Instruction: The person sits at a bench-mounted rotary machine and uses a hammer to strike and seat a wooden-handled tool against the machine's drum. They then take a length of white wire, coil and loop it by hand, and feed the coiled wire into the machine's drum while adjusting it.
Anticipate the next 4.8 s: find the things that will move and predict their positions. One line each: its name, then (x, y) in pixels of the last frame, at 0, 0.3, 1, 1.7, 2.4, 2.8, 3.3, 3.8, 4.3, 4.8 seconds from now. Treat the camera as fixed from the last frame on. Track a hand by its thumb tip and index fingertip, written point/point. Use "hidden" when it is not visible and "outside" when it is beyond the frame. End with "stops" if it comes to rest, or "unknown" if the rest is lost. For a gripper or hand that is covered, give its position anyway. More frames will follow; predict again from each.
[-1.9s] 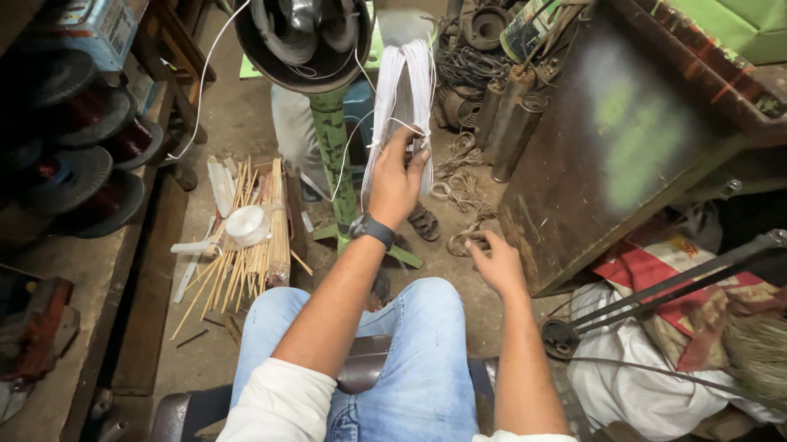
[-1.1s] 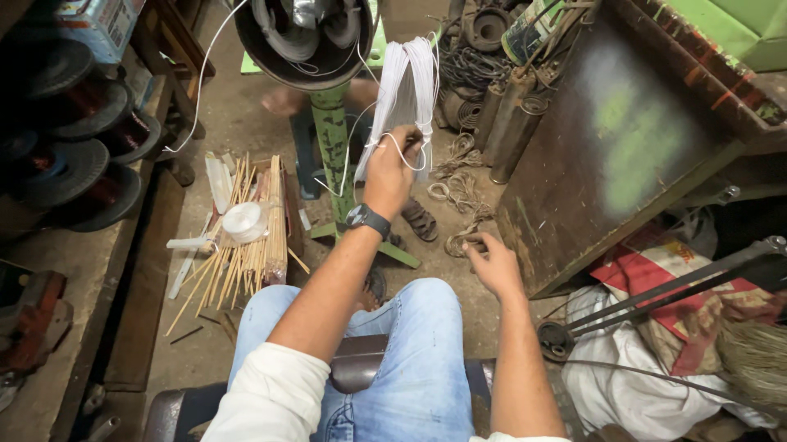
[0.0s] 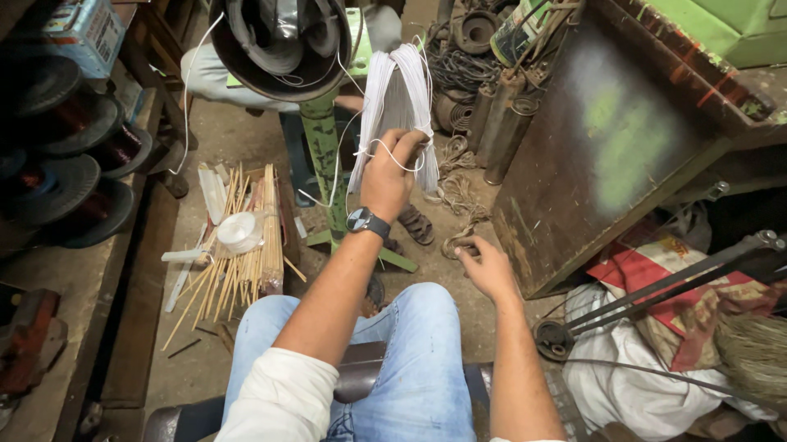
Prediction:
coil of white wire: (398, 113) (393, 112) (398, 116) (403, 113) (401, 113) (400, 116) (400, 115) (403, 113) (408, 112) (416, 114)
left hand: (412, 159)/(421, 137) (406, 149)/(413, 131) (407, 173)/(405, 142) (402, 155)/(401, 144) (420, 162)/(412, 151) (387, 146)/(395, 125) (410, 159)/(399, 147) (394, 145)/(395, 118) (421, 142)/(419, 143) (377, 276)/(373, 227)
right hand: (458, 252)/(461, 243) (457, 251)/(461, 240) (448, 151)/(444, 139) (424, 163)/(431, 149) (417, 167)/(430, 145) (407, 174)/(438, 130) (413, 169)/(424, 148) (401, 175)/(434, 131) (440, 162)/(436, 145) (433, 100)/(418, 99)

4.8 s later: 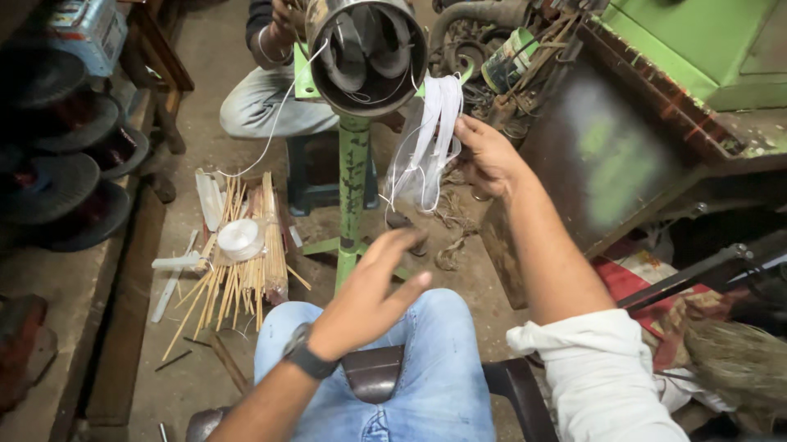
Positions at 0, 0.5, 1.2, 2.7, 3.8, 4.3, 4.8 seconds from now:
coil of white wire: (437, 133) (499, 82) (385, 295) (382, 279) (425, 355) (435, 357) (436, 367)
left hand: (426, 278)/(421, 233) (362, 266)/(362, 233) (287, 247)/(372, 239) (282, 236)/(325, 260) (452, 337)/(447, 347) (460, 349)/(439, 352) (474, 356)/(471, 353)
right hand: (454, 121)/(438, 119) (480, 47)/(498, 41) (451, 371)/(449, 366) (623, 321)/(642, 264) (473, 370)/(460, 344) (471, 359)/(474, 335) (491, 357)/(498, 347)

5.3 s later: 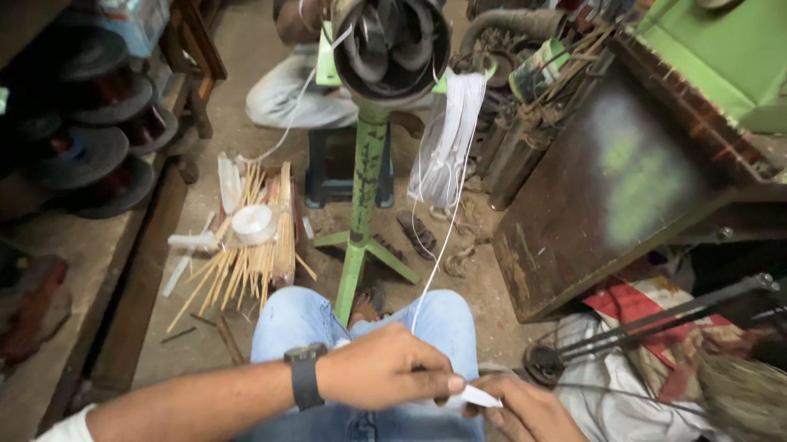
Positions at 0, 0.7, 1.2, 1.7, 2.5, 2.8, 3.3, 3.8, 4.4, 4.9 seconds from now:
coil of white wire: (449, 393) (452, 363) (432, 352) (425, 368) (409, 303) (410, 298) (406, 291) (396, 296) (409, 287) (425, 295)
left hand: (455, 387)/(440, 399) (395, 382)/(433, 346) (410, 359)/(438, 327) (405, 378)/(452, 301) (367, 279)/(414, 232) (367, 274)/(415, 227) (330, 247)/(378, 205) (314, 249)/(360, 207) (346, 260)/(384, 210) (376, 252)/(441, 244)
right hand: (494, 409)/(477, 393) (520, 358)/(525, 321) (458, 338)/(458, 309) (457, 311)/(451, 317) (411, 362)/(492, 267) (427, 357)/(488, 270) (460, 378)/(460, 347) (477, 408)/(478, 341) (432, 385)/(494, 294) (444, 337)/(449, 282)

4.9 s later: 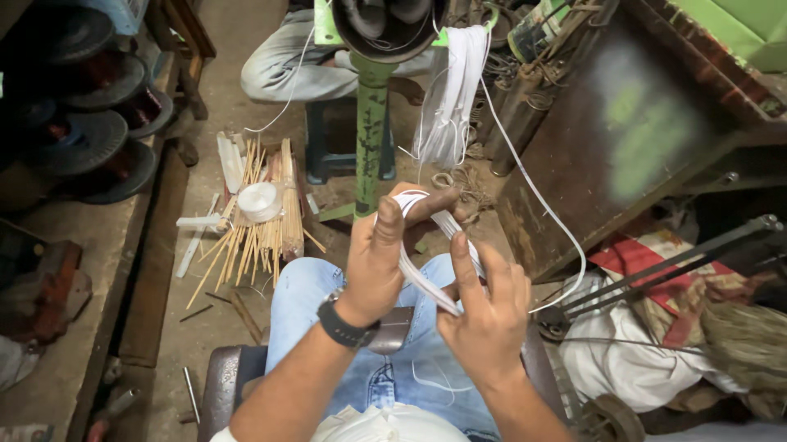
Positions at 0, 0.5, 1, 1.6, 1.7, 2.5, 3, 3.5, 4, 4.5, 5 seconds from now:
coil of white wire: (435, 252) (454, 252) (449, 246) (433, 236) (431, 235) (434, 136) (438, 107) (444, 95) (449, 87) (451, 79) (427, 87)
left hand: (387, 209)/(449, 200) (426, 202)/(483, 191) (432, 199)/(478, 198) (419, 178)/(463, 190) (424, 182)/(462, 179) (423, 78)/(454, 58) (406, 25)/(447, 48) (395, 99)/(410, 36) (412, 71)/(413, 46) (431, 81)/(429, 37) (403, 73)/(406, 44)
right hand: (455, 293)/(458, 238) (440, 297)/(482, 218) (451, 286)/(470, 218) (412, 284)/(457, 209) (441, 275)/(454, 202) (473, 142)/(454, 90) (471, 106)/(450, 50) (465, 60)/(447, 21) (448, 41)/(463, 41) (440, 38)/(458, 39) (430, 37)/(439, 34)

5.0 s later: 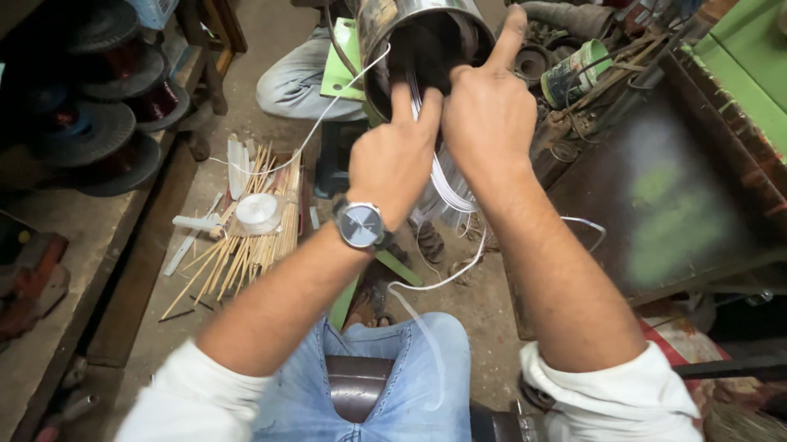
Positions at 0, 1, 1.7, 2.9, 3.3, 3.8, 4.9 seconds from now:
coil of white wire: (443, 141) (474, 143) (492, 137) (468, 119) (453, 117) (454, 113) (481, 113)
left hand: (418, 126)/(426, 96) (443, 106)/(445, 91) (462, 95)/(468, 85) (431, 114)/(439, 79) (419, 93)/(429, 69) (445, 118)/(443, 71) (452, 97)/(452, 95)
right hand: (454, 90)/(464, 88) (468, 104)/(486, 93) (484, 82)/(505, 92) (468, 92)/(480, 76) (476, 86)/(470, 72) (472, 85)/(475, 72) (493, 83)/(497, 77)

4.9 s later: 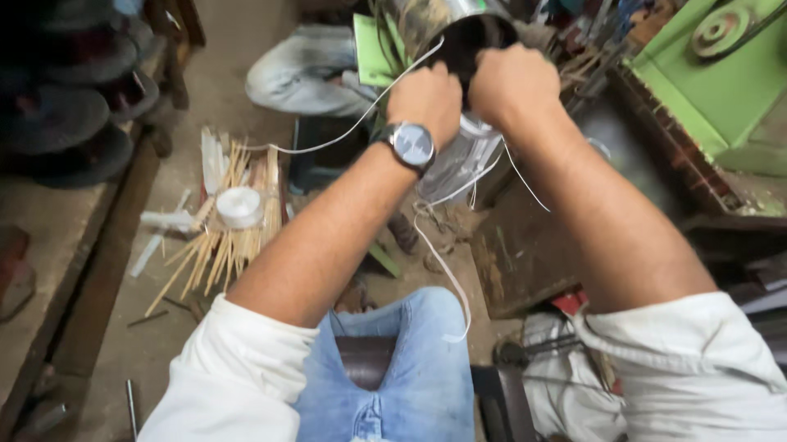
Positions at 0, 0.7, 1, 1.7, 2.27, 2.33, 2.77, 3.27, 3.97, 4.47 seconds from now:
coil of white wire: (472, 108) (470, 108) (483, 105) (479, 99) (475, 95) (475, 94) (465, 100) (425, 98) (425, 99) (421, 103)
left hand: (447, 93)/(445, 91) (448, 106)/(447, 95) (457, 92)/(448, 93) (456, 87)/(454, 87) (454, 89)/(454, 92) (454, 91)/(453, 95) (424, 104)/(433, 93) (519, 4)/(509, 0) (481, 15)/(462, 17) (484, 26)/(461, 25)
right hand: (485, 81)/(486, 77) (480, 78)/(486, 80) (492, 80)/(492, 65) (493, 77)/(502, 73) (491, 71)/(498, 66) (490, 75)/(496, 67) (501, 163)/(503, 138) (424, 102)/(407, 98) (390, 96)/(398, 88) (383, 109)/(398, 94)

